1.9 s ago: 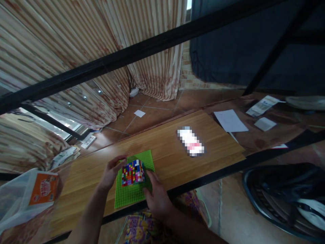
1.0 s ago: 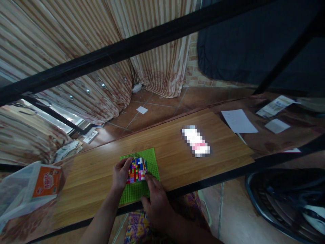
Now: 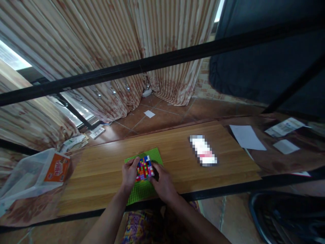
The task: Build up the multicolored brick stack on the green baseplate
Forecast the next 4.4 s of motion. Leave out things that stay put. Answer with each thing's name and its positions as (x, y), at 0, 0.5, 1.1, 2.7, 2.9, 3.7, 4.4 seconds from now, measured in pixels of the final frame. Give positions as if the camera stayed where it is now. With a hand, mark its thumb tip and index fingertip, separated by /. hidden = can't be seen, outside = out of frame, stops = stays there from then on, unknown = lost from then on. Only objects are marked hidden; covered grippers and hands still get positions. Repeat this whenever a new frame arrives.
left hand: (141, 158)/(141, 163) (140, 167)/(142, 171) (150, 178)/(145, 168) (139, 169)/(141, 165) (140, 168)/(141, 163) (142, 167)/(143, 163) (143, 167)/(143, 161)
right hand: (151, 179)/(150, 164) (160, 166)/(157, 164) (160, 160)/(156, 164) unknown

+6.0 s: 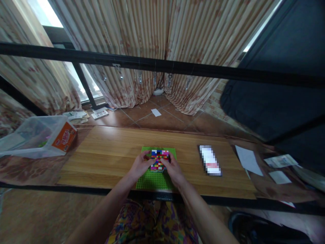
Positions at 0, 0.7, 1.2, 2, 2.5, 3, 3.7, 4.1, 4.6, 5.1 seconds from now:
left hand: (156, 161)/(153, 154) (156, 167)/(152, 157) (157, 165)/(152, 158) (159, 166)/(153, 158) (158, 166)/(153, 158) stops

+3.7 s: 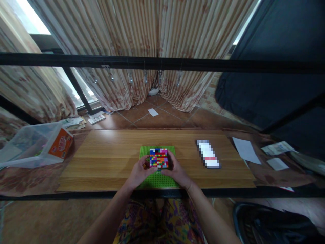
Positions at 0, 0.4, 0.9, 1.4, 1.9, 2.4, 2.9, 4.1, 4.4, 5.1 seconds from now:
left hand: (157, 167)/(152, 157) (157, 168)/(152, 157) (155, 165)/(150, 153) (156, 165)/(153, 155) (156, 166)/(155, 165) (155, 165)/(154, 164) (153, 165)/(153, 162) stops
right hand: (162, 172)/(166, 150) (160, 170)/(166, 150) (156, 169)/(166, 149) (156, 170)/(166, 151) (160, 169)/(165, 152) (163, 170)/(166, 157) (164, 171)/(166, 157) (167, 167)/(167, 159) stops

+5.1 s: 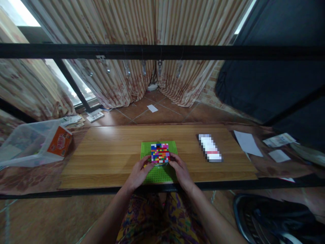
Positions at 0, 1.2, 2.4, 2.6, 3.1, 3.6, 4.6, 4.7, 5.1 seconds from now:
right hand: (170, 161)/(168, 154) (165, 162)/(167, 153) (163, 160)/(164, 155) (163, 161)/(165, 154) (161, 159)/(164, 155) (161, 159)/(164, 154) (164, 151)/(169, 146) stops

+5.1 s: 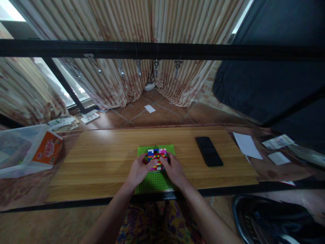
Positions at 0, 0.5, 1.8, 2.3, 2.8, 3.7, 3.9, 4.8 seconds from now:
small yellow brick: hidden hidden hidden hidden (142, 183) (166, 167) (165, 164) (163, 163)
left hand: (156, 161)/(152, 158) (157, 161)/(153, 158) (158, 163)/(154, 159) (152, 165)/(149, 158) (144, 170)/(147, 167) (147, 164)/(143, 156) (150, 161)/(148, 150) (157, 159)/(153, 147)
right hand: (162, 157)/(164, 153) (162, 157)/(164, 153) (164, 160)/(163, 157) (166, 164)/(166, 156) (152, 183)/(149, 176) (168, 169)/(166, 164) (167, 167)/(166, 163) (167, 164)/(164, 162)

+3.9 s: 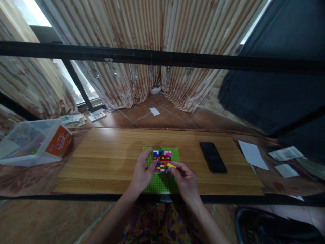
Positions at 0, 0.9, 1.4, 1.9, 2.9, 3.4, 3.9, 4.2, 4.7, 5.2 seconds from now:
small yellow brick: (170, 165) (167, 164) (169, 164) (167, 164) (167, 162) (162, 156) (162, 155) (162, 155) (162, 156) hidden
left hand: (155, 161)/(153, 150) (162, 160)/(158, 148) (159, 158)/(159, 151) (158, 160)/(160, 150) (158, 159)/(160, 154) (158, 159)/(160, 152) (159, 156)/(160, 153) (159, 155)/(160, 153) (159, 155)/(160, 154) (161, 151)/(161, 152)
right hand: (172, 168)/(171, 164) (172, 165)/(168, 163) (172, 165)/(169, 163) (170, 165)/(168, 163) (171, 165)/(168, 164) (166, 157)/(164, 156) (164, 156)/(165, 154) (164, 156)/(166, 152) (164, 155)/(166, 150) (166, 151)/(165, 150)

